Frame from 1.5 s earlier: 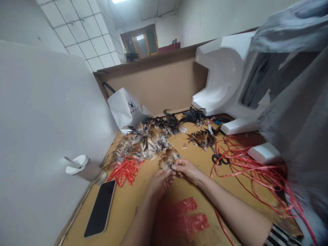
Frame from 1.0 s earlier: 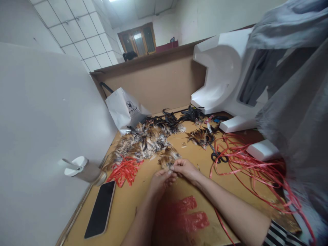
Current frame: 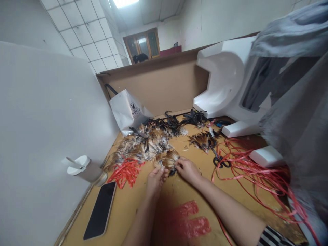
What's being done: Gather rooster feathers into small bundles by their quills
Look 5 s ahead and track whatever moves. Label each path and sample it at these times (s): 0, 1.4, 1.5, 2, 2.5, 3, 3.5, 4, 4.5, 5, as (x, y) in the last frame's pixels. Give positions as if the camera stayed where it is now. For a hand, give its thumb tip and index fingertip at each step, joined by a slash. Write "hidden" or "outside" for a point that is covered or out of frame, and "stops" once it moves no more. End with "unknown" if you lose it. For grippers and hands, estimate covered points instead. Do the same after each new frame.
small bundle of brown rooster feathers: (159, 165) (163, 165) (163, 166) (165, 166) (165, 166) (165, 165) (166, 166) (167, 166) (159, 166) (160, 165)
left hand: (165, 168)/(165, 168) (170, 171)/(171, 171) (169, 170)/(170, 170) (171, 173)/(173, 171) (170, 173)/(172, 171) (171, 172)/(173, 171) (172, 173)/(174, 173) (173, 175)/(175, 176) (166, 169)/(166, 169) (166, 169)/(167, 169)
right hand: (177, 166)/(176, 167) (175, 165)/(177, 167) (176, 163)/(177, 166) (176, 165)/(177, 166) (174, 168)/(174, 168) (174, 167)/(176, 171) (172, 170)/(174, 172) (172, 170)/(174, 173) (178, 175)/(180, 176) (179, 173)/(179, 175)

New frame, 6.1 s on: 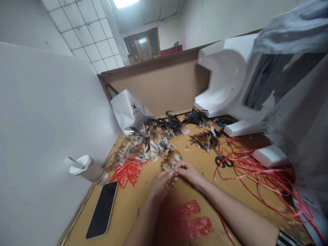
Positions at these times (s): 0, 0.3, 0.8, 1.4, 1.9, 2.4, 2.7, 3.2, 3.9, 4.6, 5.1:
left hand: (173, 173)/(175, 171) (173, 173)/(175, 172) (176, 174)/(177, 175) (174, 173)/(175, 173) (176, 175)/(176, 176) (175, 174)/(177, 176) (176, 175)/(177, 177) (177, 176)/(177, 179) (177, 175)/(177, 179) (171, 171)/(172, 172) (170, 170)/(171, 171)
right hand: (174, 169)/(176, 171) (175, 168)/(175, 171) (175, 168)/(177, 172) (174, 169)/(176, 171) (174, 170)/(176, 173) (174, 169)/(176, 173) (174, 170)/(176, 173) (173, 171)/(175, 174) (173, 171)/(176, 175) (182, 160)/(181, 162) (183, 161)/(181, 162)

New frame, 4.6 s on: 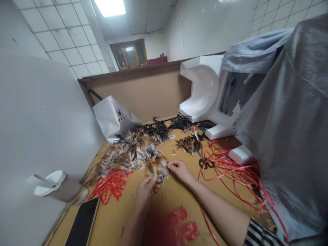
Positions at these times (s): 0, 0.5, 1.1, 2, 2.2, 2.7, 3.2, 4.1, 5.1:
right hand: (168, 166)/(168, 168) (169, 167)/(168, 168) (171, 171)/(170, 172) (168, 173)/(167, 174) (164, 176)/(164, 177) (163, 180)/(163, 181) (160, 177)/(161, 180) (161, 177)/(162, 178) (161, 175)/(163, 178)

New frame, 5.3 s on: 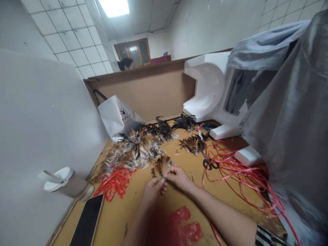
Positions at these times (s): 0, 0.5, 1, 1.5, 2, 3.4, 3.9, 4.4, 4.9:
small bundle of brown rooster feathers: (161, 169) (148, 167) (149, 167) (156, 169) (158, 171) (161, 170) (162, 170) (161, 171) (150, 170)
left hand: (164, 179)/(165, 183) (154, 175)/(154, 172) (155, 175)/(155, 173) (159, 177)/(161, 176) (163, 178)/(164, 178) (165, 182)/(167, 186) (167, 183)/(168, 185) (166, 182)/(168, 186) (157, 175)/(158, 175)
right hand: (164, 175)/(165, 177) (170, 178)/(169, 180) (167, 179)/(167, 181) (167, 171)/(168, 172) (164, 172)/(166, 174) (162, 179)/(167, 182) (162, 179)/(168, 182) (162, 178)/(166, 182) (171, 168)/(172, 172)

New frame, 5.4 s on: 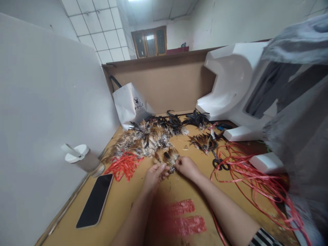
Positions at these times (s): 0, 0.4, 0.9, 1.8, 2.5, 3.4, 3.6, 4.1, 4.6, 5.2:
small bundle of brown rooster feathers: (159, 159) (160, 160) (161, 161) (163, 160) (165, 161) (160, 160) (163, 160) (167, 160) (167, 161) (159, 159)
left hand: (165, 165)/(167, 166) (166, 166)/(168, 167) (167, 167)/(169, 168) (170, 169)/(172, 169) (169, 169)/(171, 169) (164, 166)/(165, 166) (168, 168)/(170, 168) (170, 169)/(172, 171) (172, 171)/(173, 173) (164, 165)/(165, 165)
right hand: (177, 164)/(177, 167) (176, 161)/(177, 161) (176, 160)/(177, 159) (175, 163)/(175, 165) (176, 164)/(175, 163) (175, 162)/(176, 160) (172, 161)/(174, 165) (172, 163)/(175, 166) (171, 165)/(173, 168) (177, 164)/(178, 166)

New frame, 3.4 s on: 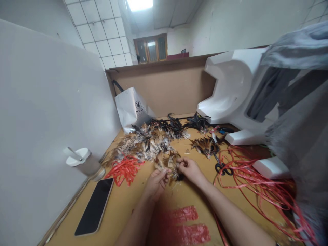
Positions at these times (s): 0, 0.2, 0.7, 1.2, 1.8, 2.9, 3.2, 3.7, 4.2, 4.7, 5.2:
small bundle of brown rooster feathers: (161, 164) (165, 164) (168, 164) (169, 165) (161, 163) (158, 162) (163, 165) (168, 165) (169, 164) (169, 163) (159, 163)
left hand: (166, 170)/(166, 170) (170, 172)/(172, 173) (172, 174)/(174, 175) (174, 176)/(175, 178) (166, 170)/(167, 169) (165, 168)/(165, 167) (169, 172)/(171, 172) (172, 174)/(174, 176) (172, 175)/(175, 178) (171, 173)/(173, 177) (165, 169)/(165, 168)
right hand: (177, 166)/(177, 164) (174, 165)/(175, 170) (174, 167)/(176, 171) (173, 169)/(175, 173) (179, 168)/(180, 171) (175, 170)/(177, 172) (175, 167)/(178, 169) (172, 167)/(175, 169) (171, 169)/(176, 171) (172, 167)/(175, 170) (178, 177)/(181, 178)

